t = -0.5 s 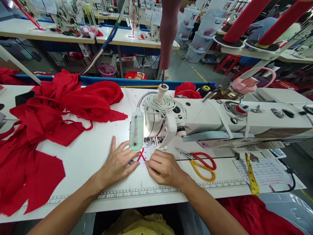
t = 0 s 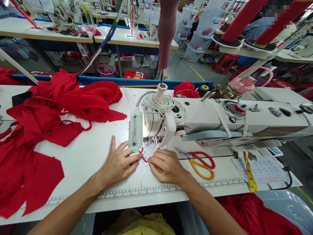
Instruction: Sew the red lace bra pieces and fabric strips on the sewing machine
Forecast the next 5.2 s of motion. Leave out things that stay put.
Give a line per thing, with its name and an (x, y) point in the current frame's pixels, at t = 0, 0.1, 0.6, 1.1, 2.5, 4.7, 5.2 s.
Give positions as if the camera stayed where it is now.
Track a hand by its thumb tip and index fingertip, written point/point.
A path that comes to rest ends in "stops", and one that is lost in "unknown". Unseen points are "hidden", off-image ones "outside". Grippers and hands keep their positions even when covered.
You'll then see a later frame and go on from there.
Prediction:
red lace bra piece: (97, 99) (97, 99) (97, 99) (97, 99) (97, 99) (97, 99) (85, 103)
right hand: (152, 160)/(150, 164) (151, 162)/(147, 164) (150, 163)/(149, 166) (150, 154)/(143, 150) (152, 151)/(145, 146) (155, 150)/(148, 148) (154, 152)/(147, 151)

